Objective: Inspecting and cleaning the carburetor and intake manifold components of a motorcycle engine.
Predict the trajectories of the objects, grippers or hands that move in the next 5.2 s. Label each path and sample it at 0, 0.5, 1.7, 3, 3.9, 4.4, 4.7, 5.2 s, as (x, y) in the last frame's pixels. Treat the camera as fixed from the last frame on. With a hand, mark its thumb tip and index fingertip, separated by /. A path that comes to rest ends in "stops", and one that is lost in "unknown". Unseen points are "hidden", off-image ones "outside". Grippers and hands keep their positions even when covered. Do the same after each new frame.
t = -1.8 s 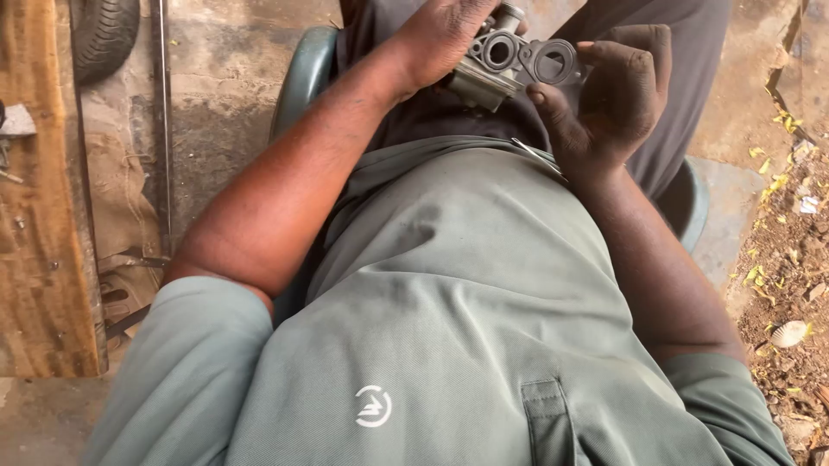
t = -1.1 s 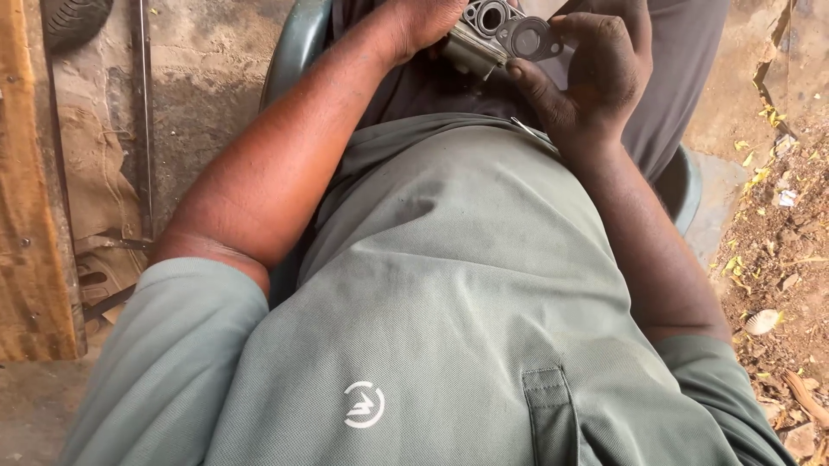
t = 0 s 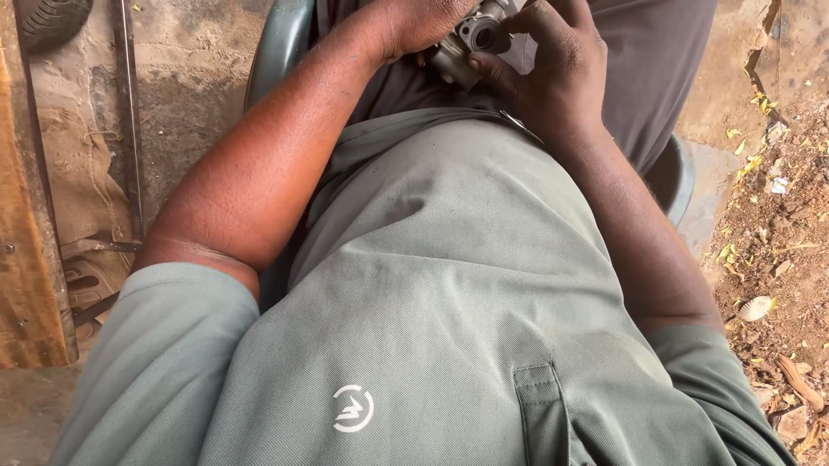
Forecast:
metal carburetor: (464, 47) (468, 46) (474, 2) (472, 18) (469, 20) (472, 53) stops
dark oval flange gasket: (490, 38) (491, 30) outside hidden hidden hidden hidden hidden
curved metal intake manifold: hidden (578, 147) (642, 78) (506, 7) outside (493, 9) (498, 13) (540, 37)
left hand: outside/(474, 20) (499, 2)/(491, 18) outside outside outside outside/(499, 24) outside/(493, 27) outside/(480, 30)
right hand: (476, 61)/(512, 36) (525, 38)/outside (631, 112)/(650, 93) (504, 30)/outside (520, 49)/(531, 25) (512, 29)/outside (503, 21)/(498, 14) (512, 27)/(511, 21)

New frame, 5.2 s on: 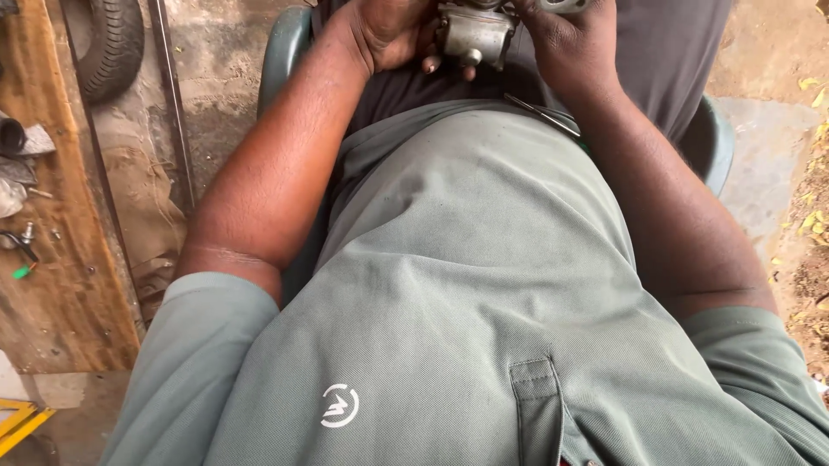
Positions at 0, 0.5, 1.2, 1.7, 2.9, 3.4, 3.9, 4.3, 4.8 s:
metal carburetor: (474, 32) (476, 31) (477, 33) (477, 24) outside outside outside outside outside
curved metal intake manifold: (551, 4) (559, 2) (563, 4) (565, 1) (567, 35) (560, 41) (561, 40) (562, 39) (552, 38)
left hand: outside/(489, 10) outside/(494, 5) outside/(496, 5) outside/(498, 0) (518, 20)/outside (513, 34)/outside (520, 41)/outside (522, 60)/outside (514, 47)/outside
right hand: outside outside outside outside (548, 77)/outside (545, 79)/(565, 9) (549, 76)/(566, 4) (548, 74)/(567, 8) (573, 68)/outside

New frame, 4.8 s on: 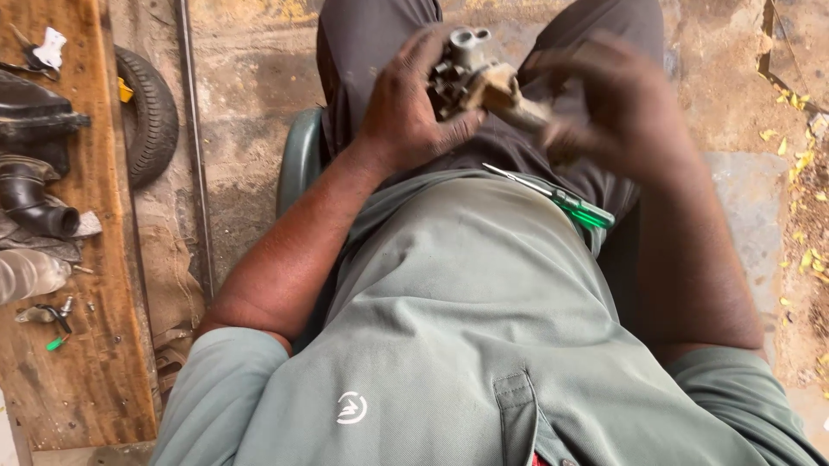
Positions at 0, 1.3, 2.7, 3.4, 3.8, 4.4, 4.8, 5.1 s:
metal carburetor: (459, 73) (444, 61) (439, 114) (424, 123) (425, 127) (424, 129) (428, 112) (424, 113)
curved metal intake manifold: (514, 105) (518, 112) (461, 120) (462, 126) (460, 136) (457, 134) (450, 119) (455, 117)
left hand: (484, 114)/(458, 28) (452, 102)/(465, 26) (442, 134)/(412, 80) (160, 242)/(159, 240) (188, 207)/(187, 203) (438, 115)/(428, 110) (427, 66)/(425, 67) (425, 62)/(421, 64)
right hand: (532, 128)/(542, 73) (555, 117)/(536, 92) (459, 148)/(438, 98) (459, 153)/(445, 103) (459, 161)/(442, 109) (457, 155)/(445, 115) (448, 145)/(443, 94) (452, 142)/(447, 93)

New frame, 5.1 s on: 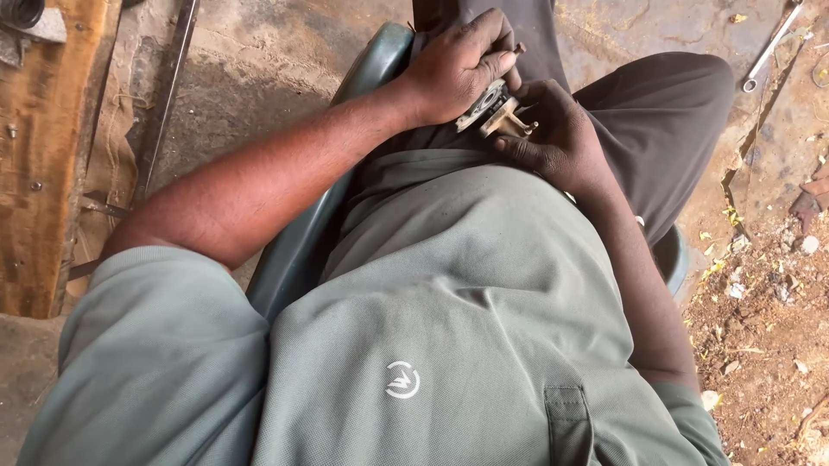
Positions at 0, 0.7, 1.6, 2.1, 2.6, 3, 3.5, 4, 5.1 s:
metal carburetor: (482, 104) (477, 113) (477, 120) (482, 118) (489, 123) (488, 129) (485, 125) (483, 118) (476, 99)
curved metal intake manifold: (509, 123) (503, 129) (512, 144) (520, 152) (520, 151) (501, 142) (503, 142) (511, 137) (539, 154)
small metal bolt: (519, 49) (520, 77) (523, 93) (541, 105) (609, 82) hidden hidden hidden hidden
left hand: (512, 54)/(506, 54) (510, 80)/(504, 75) (517, 100)/(515, 90) (494, 106)/(532, 79) (471, 151)/(523, 94) (470, 151)/(519, 97) (469, 154)/(517, 114) (474, 146)/(507, 105) (510, 42)/(501, 70)
right hand: (496, 145)/(511, 96) (519, 119)/(519, 92) (521, 107)/(526, 85) (536, 125)/(555, 114) (604, 117)/(621, 97) (509, 164)/(524, 110) (512, 160)/(522, 128) (511, 157)/(527, 104) (516, 87)/(516, 91)

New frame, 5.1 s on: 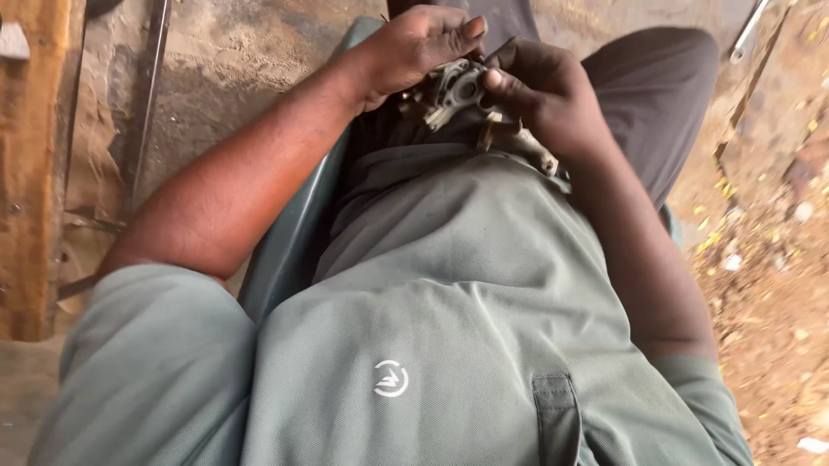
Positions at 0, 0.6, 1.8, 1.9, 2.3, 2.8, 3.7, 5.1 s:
metal carburetor: (448, 93) (438, 97) (430, 77) (431, 79) (430, 84) (429, 87) (421, 91) (420, 101)
dark oval flange gasket: (464, 88) (458, 71) (446, 50) (447, 55) (444, 59) hidden hidden hidden
curved metal intake manifold: (518, 141) (518, 141) (541, 76) (526, 61) (484, 55) (478, 55) (481, 49) (452, 59)
left hand: (476, 34)/(472, 62) (484, 34)/(478, 42) (467, 15)/(463, 43) (468, 20)/(463, 45) (469, 15)/(463, 36) (471, 16)/(454, 55) (459, 44)/(472, 48) (468, 58)/(460, 71)
right hand: (487, 79)/(487, 82) (460, 58)/(475, 51) (526, 102)/(546, 72) (525, 87)/(544, 53) (494, 78)/(509, 39) (494, 78)/(491, 32) (492, 73)/(496, 28) (454, 99)/(443, 89)

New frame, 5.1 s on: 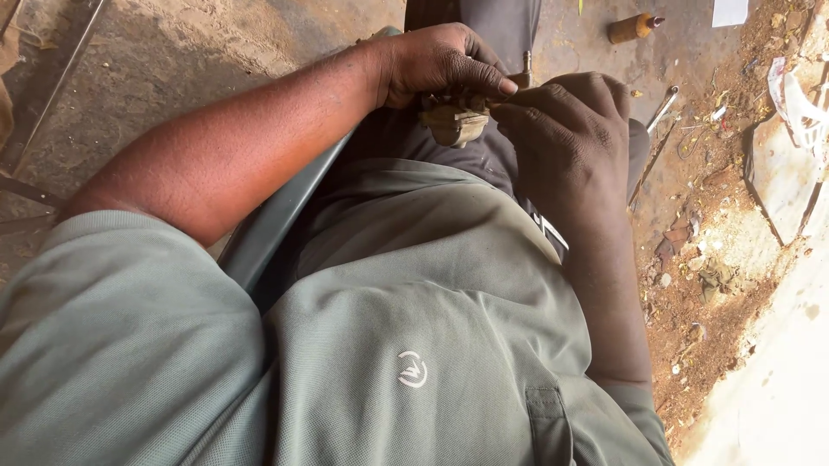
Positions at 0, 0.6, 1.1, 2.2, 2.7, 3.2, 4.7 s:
metal carburetor: (453, 116) (453, 117) (450, 120) (438, 136) (437, 135) (438, 138) (445, 139)
curved metal intake manifold: (513, 88) (496, 97) (484, 100) (474, 130) (471, 126) (469, 130) hidden
left hand: (514, 91)/(495, 101) (516, 84)/(496, 103) (518, 64)/(483, 103) (505, 121)/(482, 130) (502, 112)/(480, 128) (504, 115)/(481, 133) (504, 110)/(474, 134)
right hand: (504, 123)/(499, 112) (495, 107)/(504, 105) (493, 107)/(498, 99) (476, 144)/(476, 132) (467, 134)/(479, 123) (471, 144)/(469, 130) (504, 161)/(507, 152)

